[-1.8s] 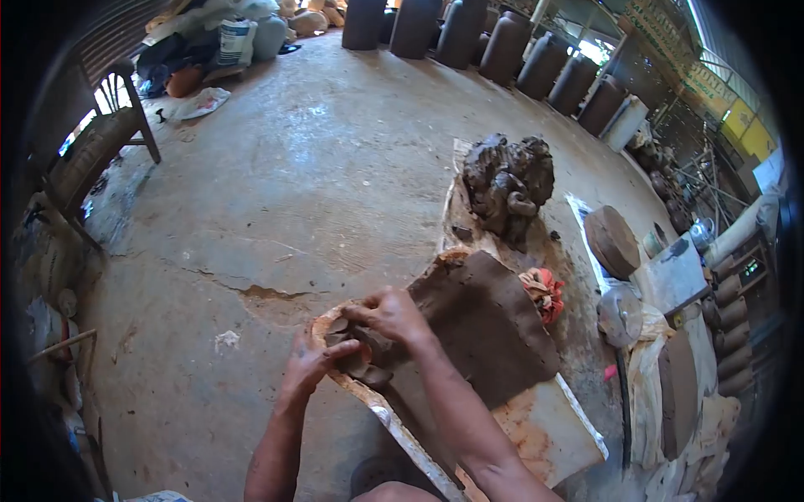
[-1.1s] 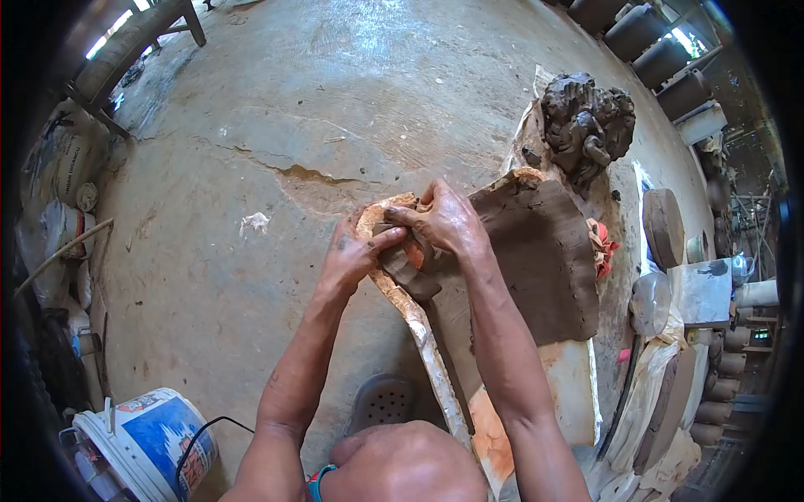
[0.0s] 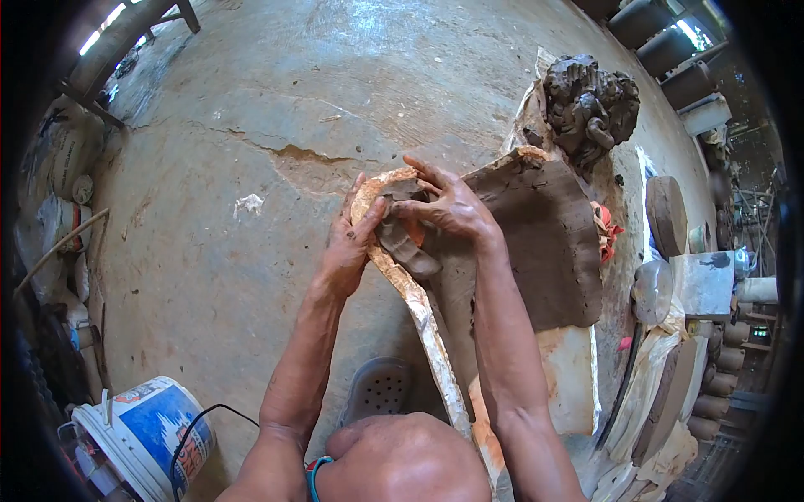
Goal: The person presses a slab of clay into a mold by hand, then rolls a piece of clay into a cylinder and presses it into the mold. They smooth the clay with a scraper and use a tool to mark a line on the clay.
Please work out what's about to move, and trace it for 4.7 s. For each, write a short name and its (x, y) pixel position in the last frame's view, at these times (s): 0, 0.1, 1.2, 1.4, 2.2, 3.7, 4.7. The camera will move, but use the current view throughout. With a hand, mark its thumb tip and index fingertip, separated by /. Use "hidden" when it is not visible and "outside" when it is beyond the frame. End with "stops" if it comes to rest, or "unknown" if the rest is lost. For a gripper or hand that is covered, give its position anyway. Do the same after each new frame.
curved clay coil: (398, 241) (397, 241) (391, 234) stops
left hand: (384, 199)/(375, 173) (379, 198)/(369, 178) (400, 182)/(381, 182) (381, 173)/(385, 183) (354, 198)/(384, 184) (440, 268)/(347, 212) (441, 269)/(398, 232)
right hand: (397, 208)/(408, 163) (394, 202)/(404, 163) (409, 211)/(422, 175) (424, 188)/(416, 149) (376, 265)/(377, 190) (373, 223)/(426, 140) (402, 261)/(433, 163)

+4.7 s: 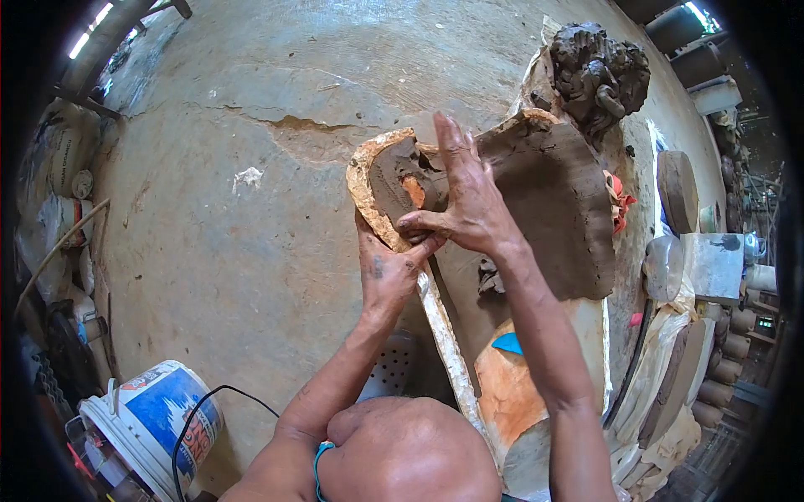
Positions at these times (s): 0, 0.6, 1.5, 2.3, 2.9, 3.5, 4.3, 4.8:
left hand: (444, 233)/(399, 195) (428, 219)/(404, 197) (429, 221)/(416, 204) (411, 210)/(411, 207) (422, 216)/(415, 208) (421, 217)/(410, 204) (406, 218)/(391, 189) (395, 192)/(344, 162)
right hand: (403, 225)/(434, 122) (453, 251)/(450, 211) (435, 268)/(442, 219) (434, 273)/(435, 241) (428, 229)/(423, 211) (424, 215)/(432, 219) (406, 207)/(464, 140) (459, 159)/(483, 139)

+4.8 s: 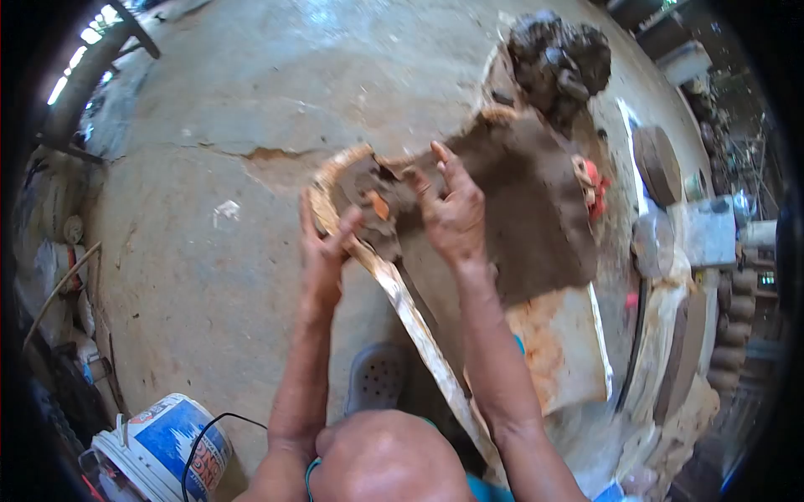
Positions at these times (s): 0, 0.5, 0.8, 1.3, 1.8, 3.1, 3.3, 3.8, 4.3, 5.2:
small clay lump: hidden (477, 285) (516, 291) (546, 312) (570, 256) (382, 167) (379, 168) (374, 172) (376, 172) (385, 169)
left hand: (355, 209)/(309, 187) (307, 205)/(261, 182) (444, 249)/(410, 171) (513, 240)/(529, 259) (523, 292)/(517, 238) (363, 162)/(352, 161) (361, 161)/(351, 161) (353, 153)/(352, 160) stops
right hand: (410, 169)/(435, 146) (479, 302)/(486, 272) (503, 301)/(522, 280) (513, 283)/(517, 290) (558, 249)/(566, 229) (399, 191)/(377, 162) (404, 189)/(376, 164) (403, 201)/(374, 158) (371, 125)/(373, 128) (395, 96)/(393, 111)

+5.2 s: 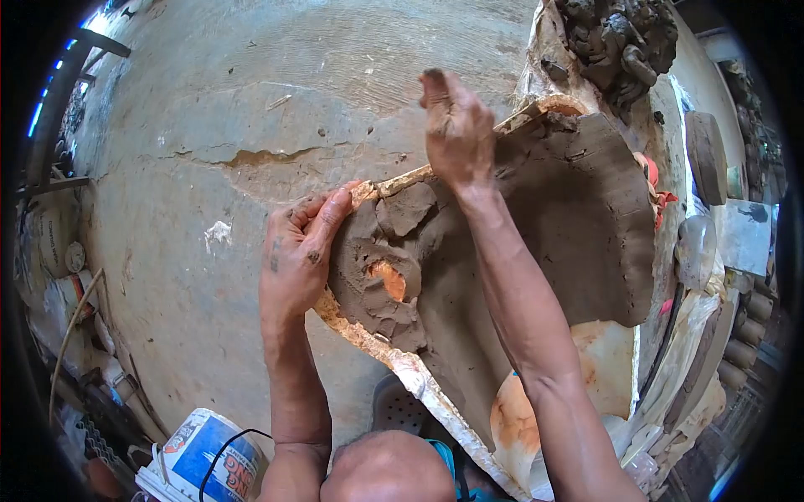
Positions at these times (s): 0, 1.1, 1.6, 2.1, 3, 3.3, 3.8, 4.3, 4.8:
small clay lump: (404, 210) (400, 218) (398, 224) (405, 223) (418, 221) (418, 221) (418, 221) hidden hidden
left hand: (346, 193)/(357, 187) (381, 207)/(363, 185) (384, 211)/(362, 191) (383, 204)/(362, 187) (356, 190)/(356, 198) (354, 189)/(346, 196) (350, 185)/(340, 190) (415, 203)/(386, 128) (650, 315)/(677, 306)
right hand: (415, 83)/(413, 99) (419, 124)/(424, 146) (410, 111)/(406, 142) (390, 101)/(395, 117) (473, 225)/(444, 167) (505, 204)/(488, 124) (509, 309)/(515, 287) (556, 369)/(560, 351) (549, 374)/(556, 371)

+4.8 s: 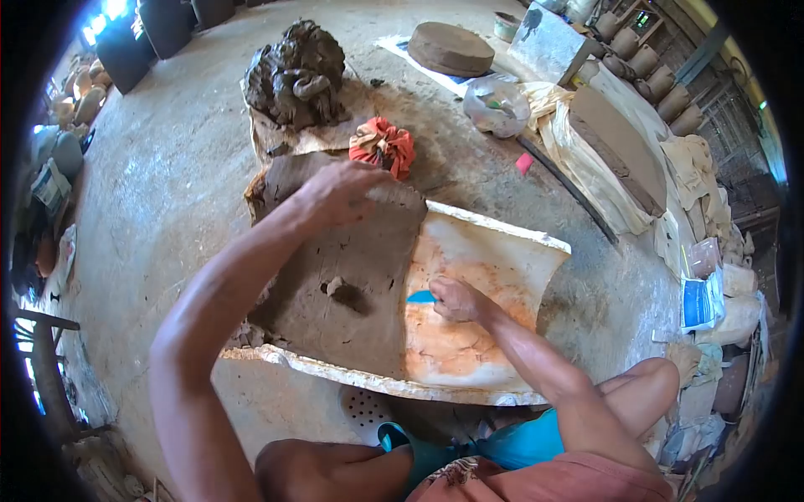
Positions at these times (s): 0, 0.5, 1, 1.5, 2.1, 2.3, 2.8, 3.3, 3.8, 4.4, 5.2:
blue plastic scraper: (423, 297) (433, 223) (387, 219) (352, 213) (316, 208) (309, 207) (304, 211) (265, 217) (436, 289) stops
long thick piece of clay: (383, 191) (409, 195) (411, 206) (406, 177) (337, 165) (330, 166) (315, 169) (279, 114) (208, 1) (339, 120) (571, 124)
left hand: (370, 199)/(387, 170) (409, 199)/(412, 189) (407, 196)/(414, 184) (409, 176)/(415, 165) (403, 156)/(405, 145) (398, 150)/(399, 140) (382, 138)/(385, 122) (273, 88)/(284, 75) outside (362, 133)/(359, 68) (585, 136)/(588, 106)
right hand: (438, 300)/(438, 293) (433, 218)/(438, 217) (389, 209)/(382, 214) (337, 200)/(343, 203) (309, 196)/(307, 209) (298, 197)/(298, 208) (289, 202)/(290, 210) (258, 210)/(256, 221) (320, 289)/(348, 180) (325, 266)/(403, 42) (550, 149)/(541, 124)

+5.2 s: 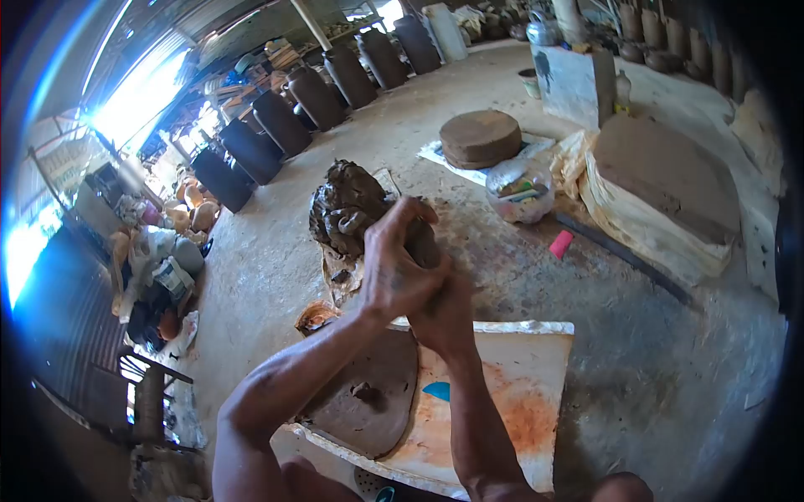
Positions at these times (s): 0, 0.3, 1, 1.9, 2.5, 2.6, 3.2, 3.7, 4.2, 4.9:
long thick piece of clay: (423, 245) (455, 305) (313, 365) (226, 336) (222, 333) (219, 332) (253, 321) (234, 335) (247, 314) (293, 313)
left hand: (439, 252)/(428, 217) (458, 199)/(467, 173) (297, 332)/(311, 315) (203, 343)/(232, 294) (207, 332)/(238, 288) (211, 329)/(248, 293) (235, 305)/(259, 297) (210, 344)/(244, 303) (225, 294)/(234, 280) (307, 316)/(311, 310)
right hand: (397, 284)/(407, 254) (432, 310)/(438, 315) (315, 337)/(332, 316) (223, 321)/(242, 275) (206, 341)/(233, 292) (198, 351)/(219, 301) (228, 322)/(260, 277) (219, 322)/(251, 283) (243, 321)/(249, 304) (288, 312)/(295, 300)

